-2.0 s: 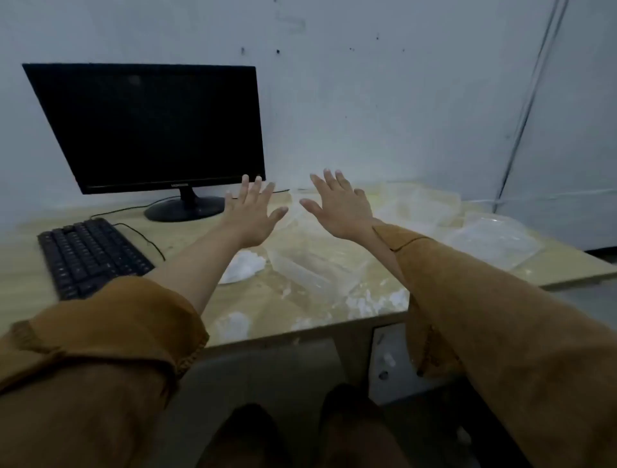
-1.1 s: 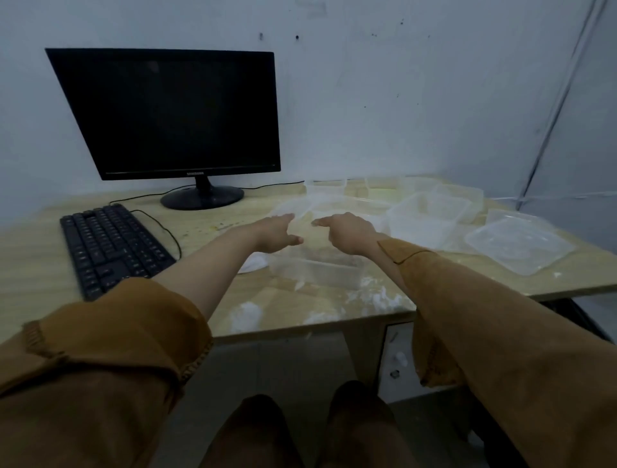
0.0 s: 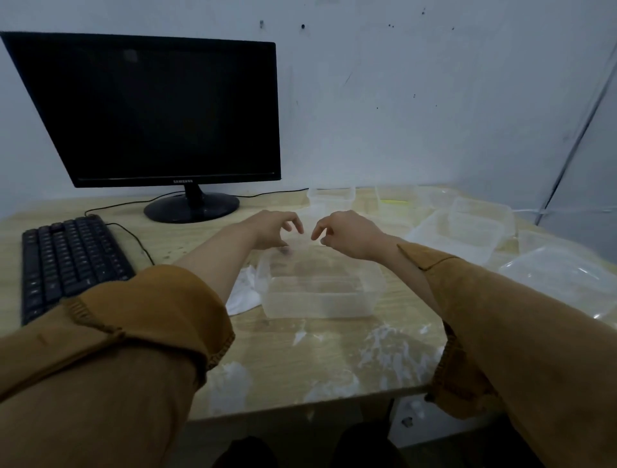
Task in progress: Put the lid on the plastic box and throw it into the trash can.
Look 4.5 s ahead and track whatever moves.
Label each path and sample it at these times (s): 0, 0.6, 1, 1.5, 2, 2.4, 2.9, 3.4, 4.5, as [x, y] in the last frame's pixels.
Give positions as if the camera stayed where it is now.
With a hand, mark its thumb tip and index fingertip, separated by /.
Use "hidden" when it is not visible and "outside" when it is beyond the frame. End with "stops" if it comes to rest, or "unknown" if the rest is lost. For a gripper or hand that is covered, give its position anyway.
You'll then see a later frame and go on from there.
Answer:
clear plastic box: [319, 286] [319, 286] [319, 286] [319, 286] [319, 286] [313, 280] stops
clear plastic lid: [313, 228] [315, 228] [267, 162] [294, 227] [308, 274] [313, 261] [311, 256] stops
left hand: [288, 250]/[300, 232] [291, 224]/[291, 219] [240, 152]/[236, 153] [243, 214]/[241, 225] [256, 256]/[254, 258] [261, 258]/[255, 263] [254, 249]/[256, 251] [260, 245]/[252, 219] [288, 233]/[280, 226]
right hand: [326, 235]/[312, 237] [317, 236]/[309, 241] [312, 221]/[317, 202] [348, 216]/[360, 200] [361, 270]/[362, 244] [369, 262]/[367, 248] [361, 255]/[361, 260] [366, 241]/[359, 225] [324, 242]/[340, 231]

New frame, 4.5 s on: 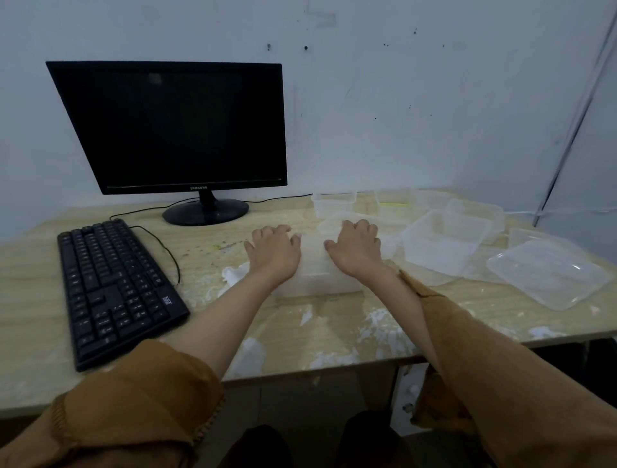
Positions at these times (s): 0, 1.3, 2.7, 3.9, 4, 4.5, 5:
clear plastic box: [316, 272] [318, 264] outside outside outside hidden hidden
clear plastic lid: [315, 251] [318, 260] outside outside outside hidden hidden
black trash bag: hidden [596, 391] [596, 391] outside outside outside outside
left hand: [295, 230]/[287, 225] [258, 233]/[269, 245] [561, 267]/[555, 281] outside/[596, 464] outside outside [519, 291]/[505, 267]
right hand: [327, 238]/[341, 229] [372, 232]/[352, 247] outside outside outside outside [560, 288]/[566, 280]

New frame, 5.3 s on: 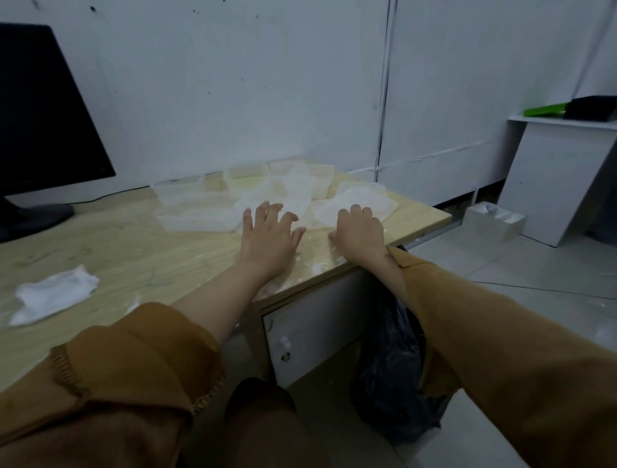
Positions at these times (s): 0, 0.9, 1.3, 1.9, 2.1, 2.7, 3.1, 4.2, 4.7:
clear plastic box: [275, 206] [228, 233] [197, 248] [203, 255] [197, 253] [192, 255] stops
clear plastic lid: [353, 206] [283, 185] [196, 203] [206, 228] [202, 228] [195, 230] [194, 233] [199, 236] [198, 238]
left hand: [300, 225]/[293, 213] [197, 241]/[195, 252] [110, 222]/[118, 218] [141, 237]/[140, 231] [138, 232]/[136, 226] [136, 233]/[130, 229] [124, 240]/[126, 228] [179, 224]/[168, 217] [172, 213]/[166, 222]
right hand: [334, 226]/[342, 216] [290, 165]/[281, 160] [249, 182]/[243, 178] [261, 223]/[253, 222] [256, 217]/[250, 220] [244, 222]/[230, 229] [240, 224]/[230, 224] [202, 223]/[218, 217] [202, 207]/[215, 206]

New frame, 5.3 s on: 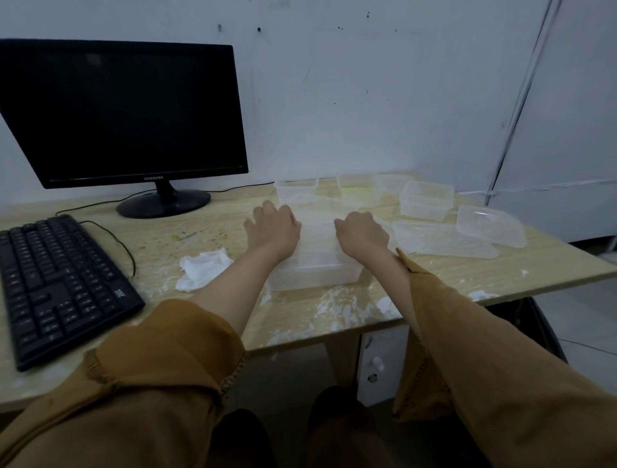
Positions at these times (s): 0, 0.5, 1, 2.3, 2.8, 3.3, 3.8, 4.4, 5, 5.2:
clear plastic box: [316, 263] [311, 254] [325, 257] outside hidden hidden hidden hidden hidden hidden
clear plastic lid: [316, 241] [311, 250] [325, 253] outside hidden hidden hidden hidden hidden hidden
clear plastic box: [318, 206] [318, 206] [318, 206] [318, 206] [318, 206] [318, 206] [318, 206] [317, 220] [316, 242] [314, 244]
clear plastic lid: [387, 238] [387, 238] [387, 238] [387, 238] [387, 238] [387, 238] [387, 238] [377, 225] [370, 176] [349, 154]
black trash bag: [530, 323] [530, 323] [530, 323] [530, 323] [560, 437] [518, 326] [518, 326] [518, 326] hidden hidden
left hand: [293, 217]/[285, 217] [249, 204]/[269, 228] [271, 217]/[285, 231] [480, 400]/[486, 385] [527, 379]/[509, 352] [474, 276]/[480, 233] [326, 243]/[316, 211] [315, 227]/[320, 220] [342, 224]/[337, 212] [286, 178]/[281, 175]
right hand: [343, 217]/[347, 235] [360, 207]/[348, 230] [383, 213]/[370, 228] outside [560, 341]/[560, 336] [508, 263]/[506, 246] [351, 237]/[352, 217] [363, 232]/[364, 234] [392, 180]/[385, 183] [390, 159]/[383, 161]

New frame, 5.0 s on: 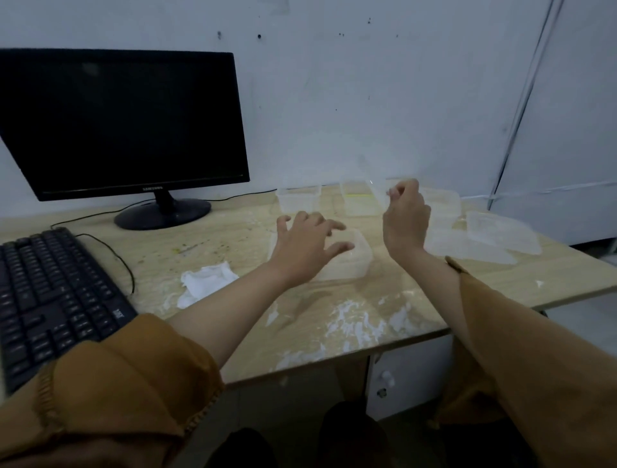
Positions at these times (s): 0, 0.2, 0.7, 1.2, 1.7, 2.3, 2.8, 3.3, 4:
clear plastic box: [323, 255] [321, 257] [327, 278] [340, 283] [316, 269] [308, 263] stops
clear plastic lid: [378, 185] [356, 163] [321, 255] [342, 265] [316, 251] [307, 249] stops
left hand: [351, 236]/[345, 223] [292, 189]/[285, 186] [270, 214]/[277, 227] [303, 244]/[303, 239] [254, 247]/[257, 235] [252, 241]/[252, 236] [252, 240]/[254, 245] [249, 245]/[254, 244] [294, 237]/[286, 224]
right hand: [400, 189]/[394, 193] [399, 168]/[392, 170] [328, 220]/[336, 230] [356, 233]/[350, 243] [345, 232]/[363, 233] [355, 233]/[349, 229] [355, 226]/[353, 239] [349, 222]/[346, 228] [312, 237]/[315, 230]

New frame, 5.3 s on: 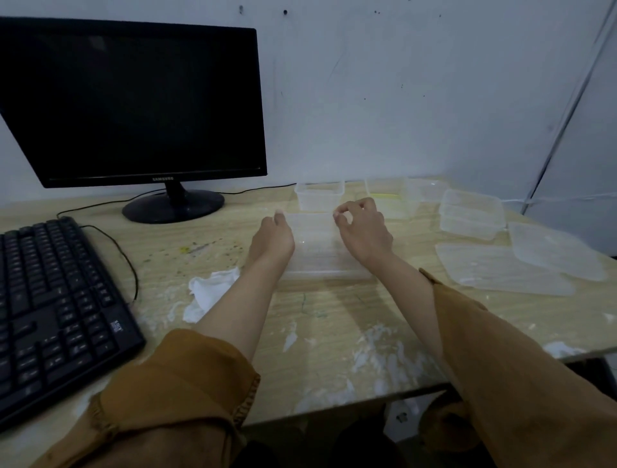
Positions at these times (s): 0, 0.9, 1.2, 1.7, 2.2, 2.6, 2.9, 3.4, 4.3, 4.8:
clear plastic box: [326, 257] [339, 266] [404, 286] outside outside outside outside hidden hidden hidden
clear plastic lid: [324, 241] [339, 262] [405, 283] outside outside outside outside hidden hidden hidden
left hand: [273, 210]/[275, 223] [273, 222]/[292, 235] [333, 241]/[354, 250] [531, 299]/[530, 287] outside outside outside/[576, 454] outside/[609, 413] [423, 268]/[409, 242] [371, 221]/[361, 203]
right hand: [338, 210]/[335, 212] [391, 213]/[376, 250] [470, 229]/[443, 266] outside outside outside outside [606, 428]/[616, 445] [438, 269]/[438, 249] [404, 227]/[403, 216]

